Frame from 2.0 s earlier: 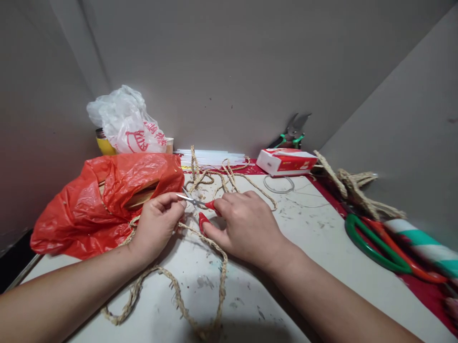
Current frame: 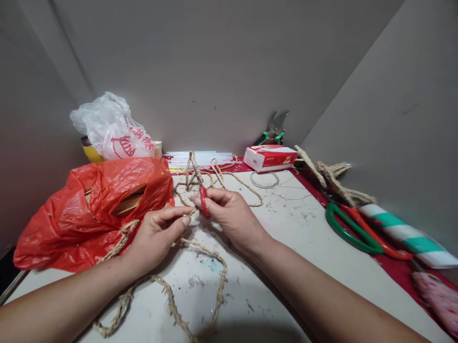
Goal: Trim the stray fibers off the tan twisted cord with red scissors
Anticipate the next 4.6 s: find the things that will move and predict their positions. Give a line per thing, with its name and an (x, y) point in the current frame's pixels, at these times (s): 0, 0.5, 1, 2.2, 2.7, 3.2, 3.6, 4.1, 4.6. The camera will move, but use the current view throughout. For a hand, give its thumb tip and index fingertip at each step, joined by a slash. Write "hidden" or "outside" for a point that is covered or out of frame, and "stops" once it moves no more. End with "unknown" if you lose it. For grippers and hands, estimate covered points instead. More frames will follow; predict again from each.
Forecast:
small red-handled scissors: (202, 191) (217, 181) (224, 176) (197, 204) (196, 206) (193, 206) stops
tan twisted cord: (191, 213) (201, 212) (199, 210) (171, 193) (170, 195) stops
left hand: (191, 220)/(194, 213) (197, 227)/(199, 228) (193, 227)/(202, 218) (168, 197)/(174, 198) (168, 199)/(174, 197) (168, 197)/(174, 197) (170, 198)/(175, 196) (168, 197)/(175, 200) (169, 198)/(175, 203)
right hand: (198, 199)/(202, 210) (207, 187)/(209, 199) (213, 182)/(216, 194) (206, 216)/(216, 219) (203, 216)/(212, 216) (201, 215)/(210, 213) (200, 217)/(212, 220) (200, 219)/(213, 227) (201, 219)/(214, 225)

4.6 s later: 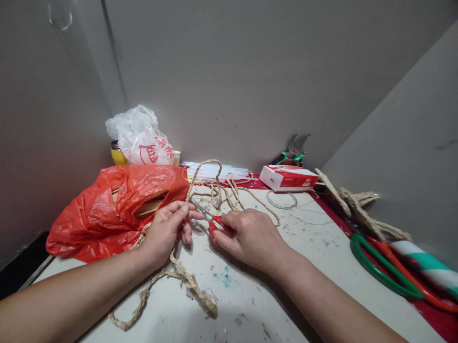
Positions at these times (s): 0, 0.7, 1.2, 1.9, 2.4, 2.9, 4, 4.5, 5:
small red-handled scissors: (210, 218) (211, 218) (209, 222) (212, 217) (212, 219) (218, 212) (211, 218) (220, 205) (224, 202)
tan twisted cord: (188, 203) (190, 204) (189, 205) (190, 206) (189, 206) (194, 207) (192, 206) (194, 207) (215, 224)
left hand: (190, 205)/(194, 211) (189, 206)/(197, 209) (191, 206)/(200, 200) (198, 210)/(200, 212) (197, 208)/(199, 215) (197, 209)/(195, 208) (196, 209)/(193, 206) (199, 212)/(196, 209) (207, 239)/(221, 232)
right hand: (218, 230)/(230, 238) (217, 225)/(227, 235) (218, 235)/(230, 240) (219, 228)/(231, 236) (220, 235)/(234, 241) (223, 225)/(235, 236) (216, 228)/(229, 231) (221, 216)/(230, 231) (219, 208)/(228, 226)

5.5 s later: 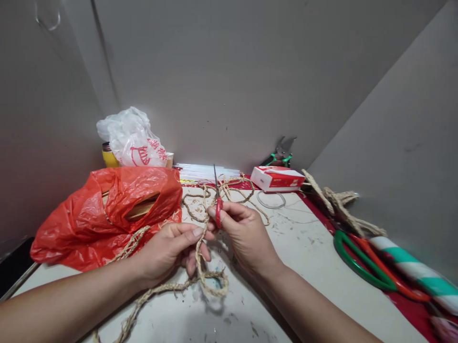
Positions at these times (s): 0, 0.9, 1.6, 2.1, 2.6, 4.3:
small red-handled scissors: (218, 202) (209, 213) (201, 221) (200, 220) (200, 221) (275, 166)
tan twisted cord: (205, 229) (183, 213) (181, 211) (181, 207) (182, 209) (246, 206)
left hand: (204, 230)/(214, 243) (185, 217)/(184, 219) (187, 213)/(185, 213) (188, 212)/(185, 209) (188, 213)/(186, 209) unknown
right hand: (209, 210)/(211, 217) (213, 223)/(225, 232) (207, 230)/(216, 230) (206, 230)/(216, 236) (204, 230)/(216, 239) (270, 162)/(253, 173)

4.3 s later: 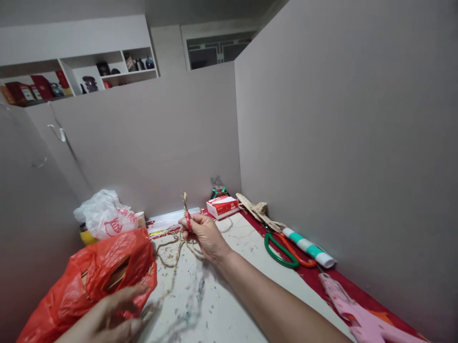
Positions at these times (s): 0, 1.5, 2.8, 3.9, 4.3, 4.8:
small red-handled scissors: (188, 218) (165, 260) (166, 271) (167, 272) (167, 272) (168, 266)
tan twisted cord: (179, 248) (155, 287) (150, 262) stops
right hand: (181, 219)/(182, 224) (156, 266)/(162, 276) (172, 279)/(180, 280) (171, 279)/(182, 283) (170, 279)/(181, 276) (172, 274)/(182, 275)

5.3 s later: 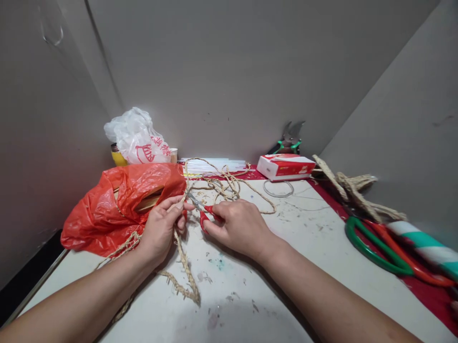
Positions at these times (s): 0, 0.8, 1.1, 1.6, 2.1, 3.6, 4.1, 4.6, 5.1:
small red-handled scissors: (201, 210) (200, 211) (208, 199) (210, 196) (211, 203) (210, 208) (209, 209) (208, 210) (211, 216)
tan twisted cord: (183, 201) (184, 201) (189, 203) (204, 217) (187, 204) (185, 204) stops
left hand: (185, 202)/(187, 200) (188, 204)/(185, 201) (192, 206)/(191, 203) (205, 219)/(206, 223) (190, 207)/(190, 207) (188, 207)/(190, 202) (189, 208)/(189, 203) (190, 207)/(187, 200) (189, 207)/(181, 197)
right hand: (206, 219)/(217, 224) (205, 221)/(215, 222) (210, 209)/(217, 222) (208, 205)/(212, 214) (213, 212)/(222, 215) (215, 217)/(227, 222) (214, 216)/(226, 224) (214, 219)/(227, 225) (211, 226)/(225, 236)

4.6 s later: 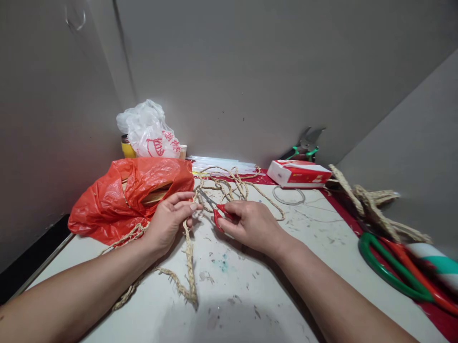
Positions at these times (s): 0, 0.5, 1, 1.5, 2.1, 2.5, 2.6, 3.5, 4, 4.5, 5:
small red-handled scissors: (215, 209) (218, 216) (220, 213) (214, 212) (212, 213) (213, 212) (214, 211) (218, 197) (225, 196) (230, 190) (228, 190)
tan twisted cord: (194, 200) (191, 201) (195, 202) (192, 202) (193, 203) (193, 202) (193, 201) (207, 213) (215, 222) (214, 214) (216, 215)
left hand: (199, 204)/(195, 197) (198, 204)/(190, 193) (198, 204)/(197, 205) (196, 204)/(195, 207) (197, 206)/(199, 205) (196, 205)/(198, 201) (196, 204)/(197, 200) (209, 220)/(214, 216) (218, 232)/(221, 234) (210, 215)/(216, 215) (215, 221)/(221, 225)
right hand: (221, 218)/(234, 226) (218, 226)/(231, 236) (223, 223)/(236, 231) (223, 224)/(236, 226) (218, 223)/(231, 229) (219, 219)/(231, 230) (220, 218)/(231, 229) (214, 203)/(223, 216) (220, 201)/(224, 211) stops

